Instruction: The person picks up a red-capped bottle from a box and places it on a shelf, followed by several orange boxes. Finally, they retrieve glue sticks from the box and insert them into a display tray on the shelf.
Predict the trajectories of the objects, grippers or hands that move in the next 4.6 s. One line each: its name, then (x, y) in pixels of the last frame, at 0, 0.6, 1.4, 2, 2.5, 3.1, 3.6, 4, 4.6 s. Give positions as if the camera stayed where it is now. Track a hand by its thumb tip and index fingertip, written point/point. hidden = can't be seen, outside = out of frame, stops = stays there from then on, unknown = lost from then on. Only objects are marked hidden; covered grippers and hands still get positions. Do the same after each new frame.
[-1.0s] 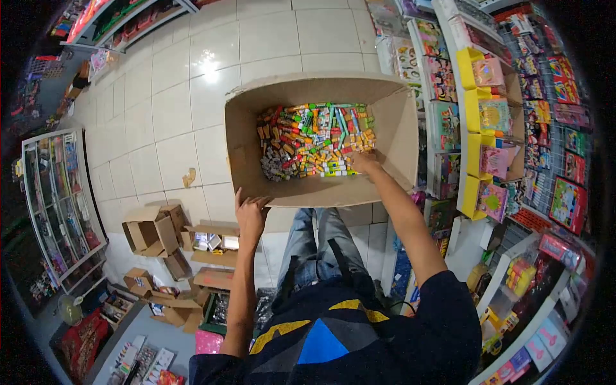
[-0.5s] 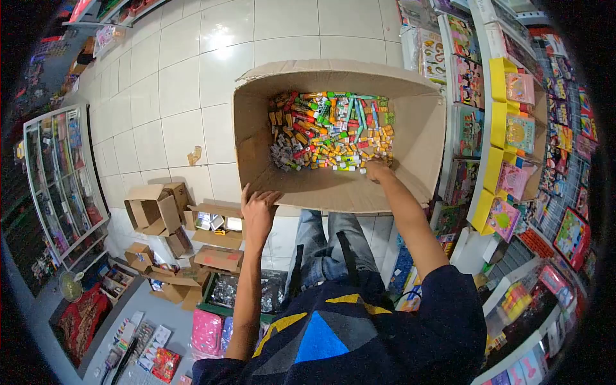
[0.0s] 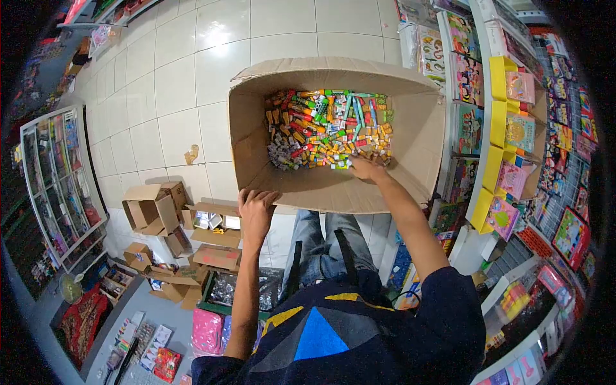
yellow-green glue stick with white cap: hidden (339, 168) (347, 157) (354, 146) (284, 212) (339, 244) (397, 288) (407, 324) (424, 342)
yellow-green glue stick with white cap: hidden hidden hidden (370, 155) (317, 233) (373, 259) (409, 313) (412, 341) (422, 364)
left hand: (274, 203)/(277, 193) (273, 204)/(277, 194) (274, 205)/(277, 196) (288, 219)/(283, 195) (290, 215)/(293, 205) (357, 254)/(357, 243) (400, 299)/(402, 291) (404, 331)/(407, 325) (421, 348)/(422, 343)
right hand: (353, 169)/(350, 163) (351, 170)/(347, 166) (345, 169)/(351, 165) (357, 160)/(362, 147) (306, 229)/(307, 210) (362, 259)/(372, 244) (403, 306)/(409, 297) (414, 337)/(419, 331) (422, 360)/(427, 358)

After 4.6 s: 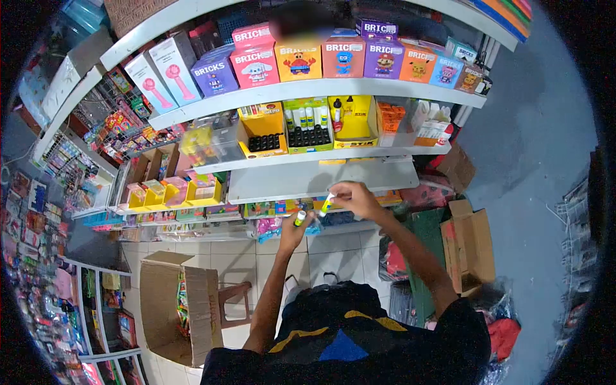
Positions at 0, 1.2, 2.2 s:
yellow-green glue stick with white cap: (299, 218) (297, 161) (297, 162)
yellow-green glue stick with white cap: (327, 203) (321, 121) (318, 113)
left hand: (312, 216)/(311, 215) (301, 166)/(300, 143) (303, 166)/(295, 138)
right hand: (333, 201)/(332, 191) (324, 120)/(323, 113) (310, 140)/(310, 129)

